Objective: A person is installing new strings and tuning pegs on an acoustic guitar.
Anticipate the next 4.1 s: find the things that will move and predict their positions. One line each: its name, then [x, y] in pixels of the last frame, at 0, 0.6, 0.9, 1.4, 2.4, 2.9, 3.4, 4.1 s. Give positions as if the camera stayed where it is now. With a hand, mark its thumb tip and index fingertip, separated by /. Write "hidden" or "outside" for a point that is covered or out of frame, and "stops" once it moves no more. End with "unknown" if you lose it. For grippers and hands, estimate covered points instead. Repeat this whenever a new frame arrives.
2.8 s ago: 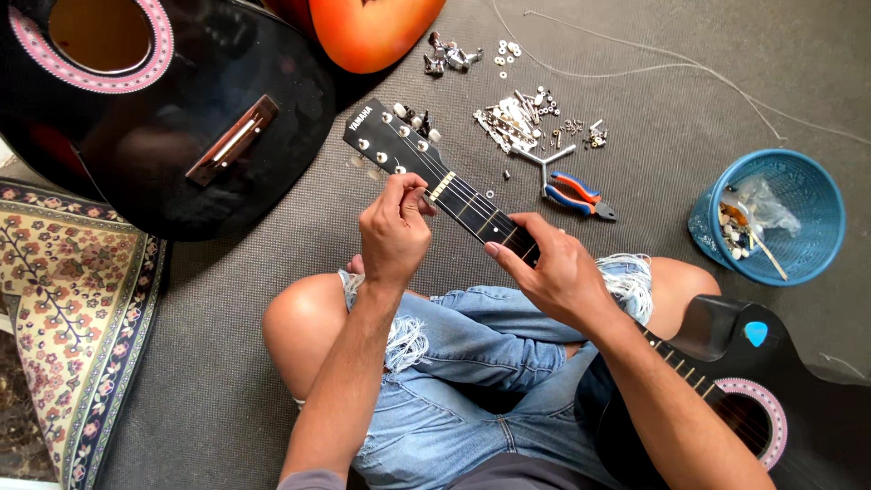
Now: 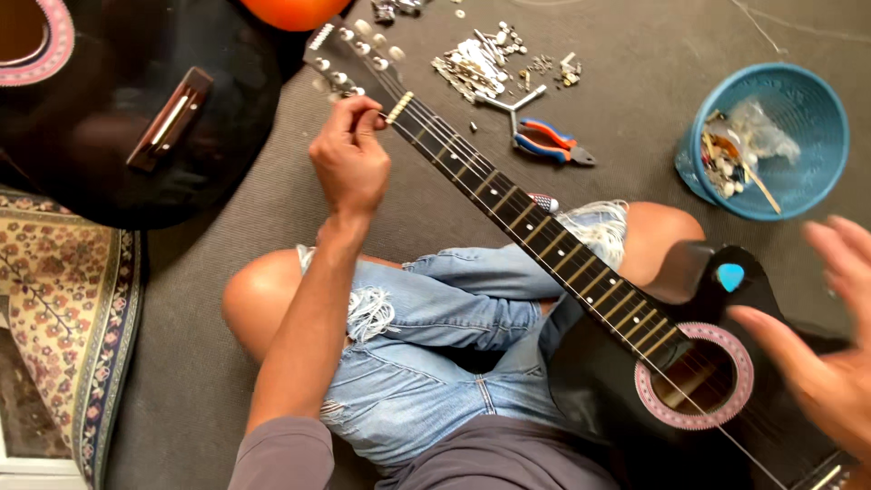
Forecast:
black Yamaha acoustic guitar with blue pick: [578, 269] [499, 227] [483, 224] [482, 224] [471, 223] [461, 219] stops
thin metal guitar string: [470, 195] [377, 125] [365, 118] [350, 95] [339, 107] [322, 108] stops
left hand: [371, 105]/[380, 110] [351, 102]/[363, 111] [348, 109]/[361, 111] [334, 131]/[346, 127] [335, 107]/[368, 125] stops
right hand: [735, 316]/[814, 231] [370, 104]/[389, 128] [360, 117]/[397, 140] [360, 113]/[386, 135] [344, 115]/[364, 82] [301, 91]/[307, 93] [307, 98]/[312, 93] [310, 89]/[305, 97]

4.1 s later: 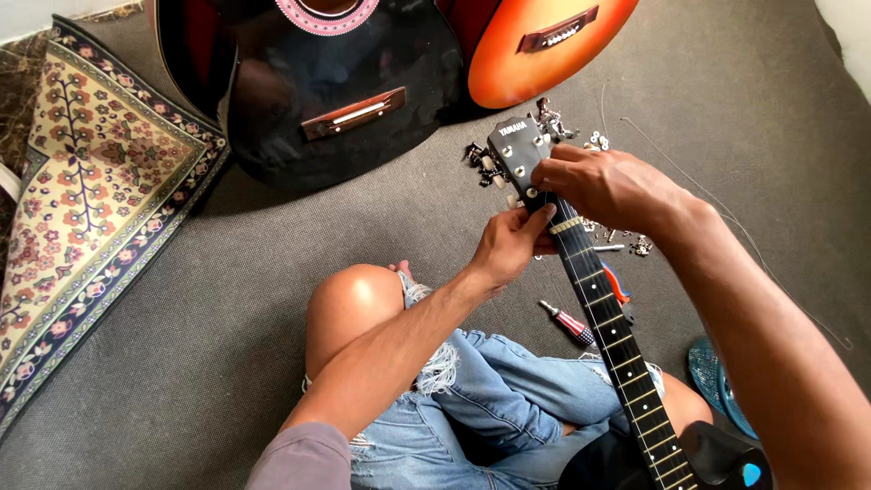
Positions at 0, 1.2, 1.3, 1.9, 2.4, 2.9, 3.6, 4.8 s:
black Yamaha acoustic guitar with blue pick: [614, 336] [627, 347] [628, 348] [629, 353] [630, 353] [627, 351] [620, 349] [637, 344]
thin metal guitar string: [542, 193] [555, 197] [555, 196] [555, 195] [548, 193] [546, 195] [549, 190] [577, 191]
left hand: [556, 206]/[559, 225] [559, 202]/[569, 220] [557, 203]/[567, 222] [553, 195]/[561, 228] [548, 196]/[557, 225] [549, 199]/[558, 228] [551, 195]/[567, 222] [548, 202]/[538, 193]
right hand: [552, 183]/[535, 182] [562, 178]/[574, 178] [561, 177]/[574, 176] [557, 189]/[569, 188] [544, 191]/[552, 178] [549, 190]/[553, 182] [548, 178]/[558, 182] [584, 182]/[592, 184]

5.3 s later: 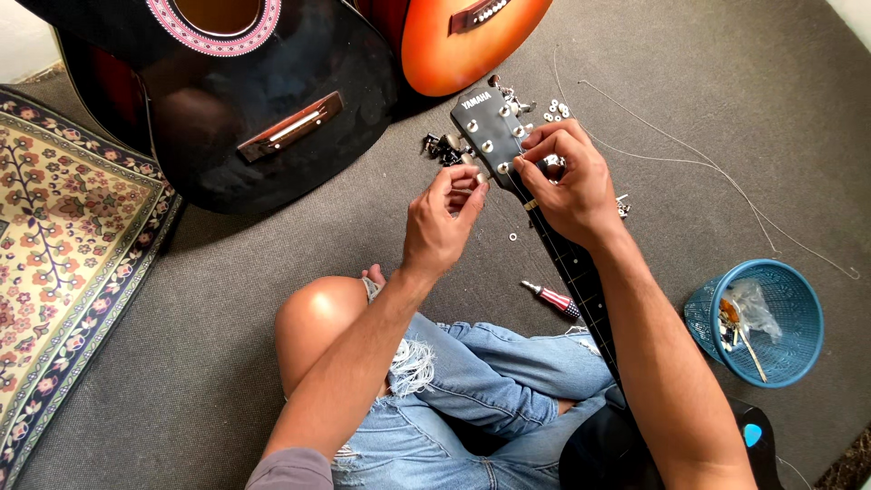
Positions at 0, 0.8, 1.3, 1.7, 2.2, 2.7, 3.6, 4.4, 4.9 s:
left hand: [482, 187]/[474, 171] [488, 185]/[485, 180] [491, 187]/[477, 170] [490, 188]/[475, 170] [479, 185]/[483, 184] [488, 178]/[488, 194] [482, 185]/[482, 188] [488, 176]/[488, 194] [491, 175]/[485, 196]

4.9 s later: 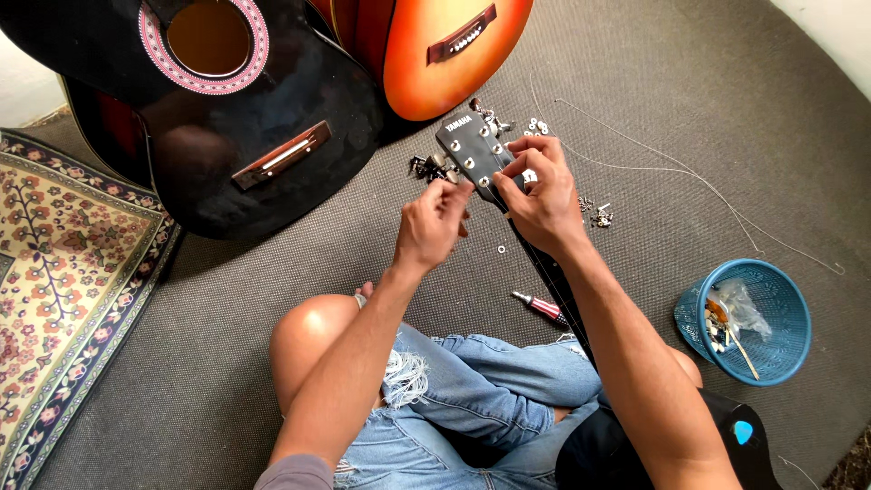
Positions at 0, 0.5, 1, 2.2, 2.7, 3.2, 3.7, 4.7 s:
black Yamaha acoustic guitar with blue pick: [574, 320] [574, 320] [572, 314] [575, 319] [572, 318] [595, 329] [591, 326] [581, 325]

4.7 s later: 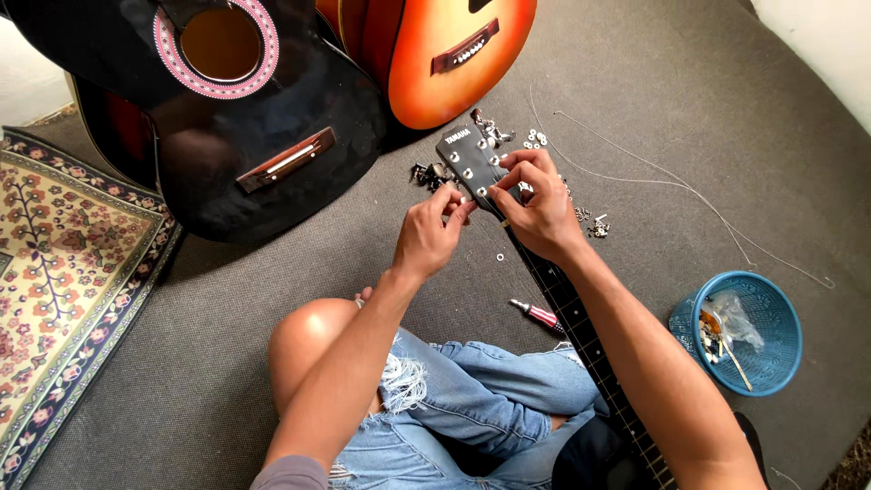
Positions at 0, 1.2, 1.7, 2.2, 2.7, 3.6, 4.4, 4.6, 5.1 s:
left hand: [471, 200]/[466, 205] [469, 193]/[474, 220] [467, 190]/[470, 214] [469, 193]/[466, 215] [456, 192]/[467, 217] [453, 189]/[475, 228] [462, 195]/[465, 221] [455, 192]/[465, 226] [469, 202]/[459, 209]

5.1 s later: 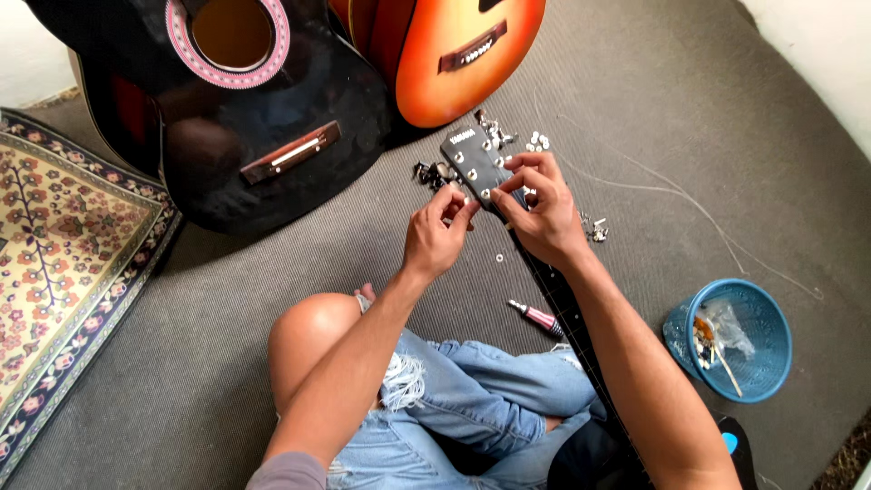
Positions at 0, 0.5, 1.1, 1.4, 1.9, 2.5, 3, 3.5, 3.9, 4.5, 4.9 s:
black Yamaha acoustic guitar with blue pick: [578, 333] [585, 337] [606, 365] [609, 380] [613, 381] [603, 371] stops
thin metal guitar string: [494, 196] [505, 222] [520, 264] [529, 283] [518, 270] [517, 268] stops
left hand: [475, 204]/[465, 211] [484, 199]/[467, 210] [493, 212]/[466, 215] [492, 225]/[462, 220] [459, 208]/[459, 214] [459, 217]/[456, 211] [460, 211]/[458, 227] [455, 206]/[462, 231] [461, 212]/[456, 226] [447, 217]/[450, 227] [461, 217]/[453, 214]
right hand: [495, 194]/[503, 195] [507, 221]/[517, 180] [601, 389]/[612, 345] [606, 398]/[614, 348] [644, 444]/[644, 396] [625, 440]/[643, 399] [620, 437]/[637, 394] stops

